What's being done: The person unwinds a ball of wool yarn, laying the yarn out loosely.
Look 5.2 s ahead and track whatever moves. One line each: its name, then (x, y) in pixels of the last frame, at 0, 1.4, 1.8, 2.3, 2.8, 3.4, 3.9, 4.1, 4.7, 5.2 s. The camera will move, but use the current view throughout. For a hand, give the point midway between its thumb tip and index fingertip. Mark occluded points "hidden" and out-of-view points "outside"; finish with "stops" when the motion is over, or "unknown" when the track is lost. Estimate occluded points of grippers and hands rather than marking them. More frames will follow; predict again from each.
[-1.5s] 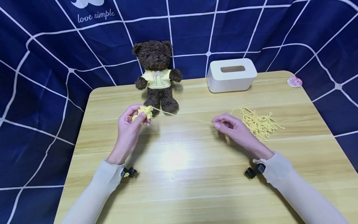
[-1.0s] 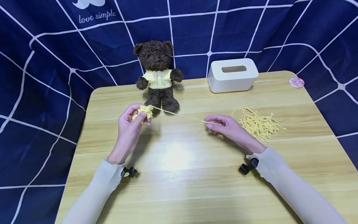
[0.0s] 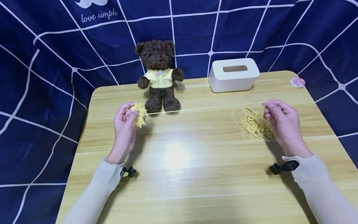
yellow wool yarn: (140, 114) (142, 117) (143, 111) (146, 109) (147, 108) (147, 109) (146, 109) (145, 109) (138, 112) (143, 113)
right hand: (273, 104) (324, 101) (295, 110) (268, 111) (224, 120) (207, 128) (208, 132) (206, 130) (226, 120) (264, 104)

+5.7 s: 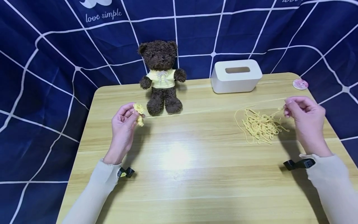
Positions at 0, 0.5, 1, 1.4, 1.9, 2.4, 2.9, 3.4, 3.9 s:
yellow wool yarn: (139, 113) (135, 109) (132, 109) (131, 108) (133, 107) (136, 107) (139, 108) (142, 109) (134, 112)
left hand: (142, 108) (137, 106) (132, 106) (131, 105) (134, 104) (138, 104) (143, 107) (144, 108) (138, 110)
right hand: (294, 100) (333, 98) (327, 103) (305, 110) (292, 109) (233, 117) (204, 124) (236, 108) (278, 97)

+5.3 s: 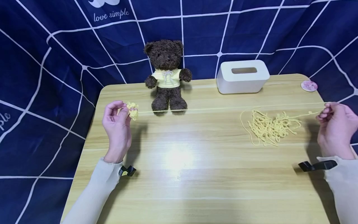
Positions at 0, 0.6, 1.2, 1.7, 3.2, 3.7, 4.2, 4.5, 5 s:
yellow wool yarn: (132, 110) (136, 109) (137, 110) (142, 110) (136, 109) (127, 111) (128, 110) (130, 110) (133, 110)
left hand: (129, 105) (135, 104) (142, 104) (150, 108) (135, 108) (127, 110) (129, 109) (130, 108) (133, 108)
right hand: (334, 103) (290, 112) (251, 110) (203, 122) (275, 101) (294, 115) (289, 119) (286, 114) (240, 111)

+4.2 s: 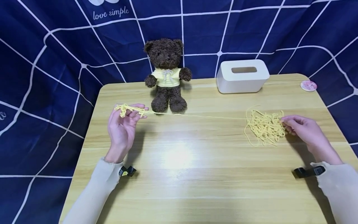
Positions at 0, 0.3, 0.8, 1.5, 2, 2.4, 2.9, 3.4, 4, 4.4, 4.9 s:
left hand: (129, 109) (130, 107) (133, 107) (137, 109) (130, 108) (126, 108) (127, 108) (124, 107) (125, 107) (131, 108) (130, 107)
right hand: (288, 119) (285, 114) (240, 111) (193, 127) (221, 121) (246, 116) (268, 117) (287, 116) (294, 120) (288, 119) (282, 110)

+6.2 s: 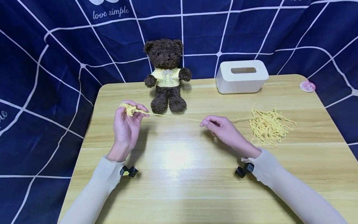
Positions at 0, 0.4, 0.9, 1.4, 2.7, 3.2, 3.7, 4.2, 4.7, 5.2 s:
yellow wool yarn: (130, 110) (133, 109) (137, 110) (139, 110) (133, 116) (140, 112) (135, 110) (140, 111) (146, 109) (148, 109)
left hand: (134, 105) (136, 104) (139, 105) (141, 105) (132, 107) (126, 107) (126, 106) (132, 106) (139, 103) (137, 103)
right hand: (208, 124) (223, 124) (225, 126) (227, 126) (284, 108) (318, 114) (303, 116) (248, 112) (196, 118) (204, 128)

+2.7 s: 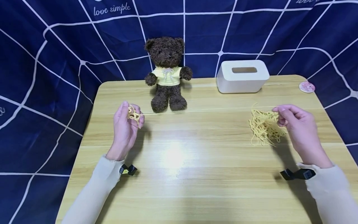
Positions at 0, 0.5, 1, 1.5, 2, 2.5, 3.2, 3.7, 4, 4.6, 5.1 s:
yellow wool yarn: (134, 114) (141, 111) (136, 108) (141, 109) (148, 107) (149, 107) (148, 108) (267, 126) (268, 126) (270, 126) (275, 123)
left hand: (133, 105) (127, 105) (127, 104) (133, 104) (140, 102) (138, 101) (130, 103) (126, 105) (127, 105) (132, 105) (135, 104)
right hand: (284, 109) (317, 115) (303, 117) (248, 112) (197, 117) (204, 127) (260, 118) (301, 119) (321, 122) (299, 119) (239, 115)

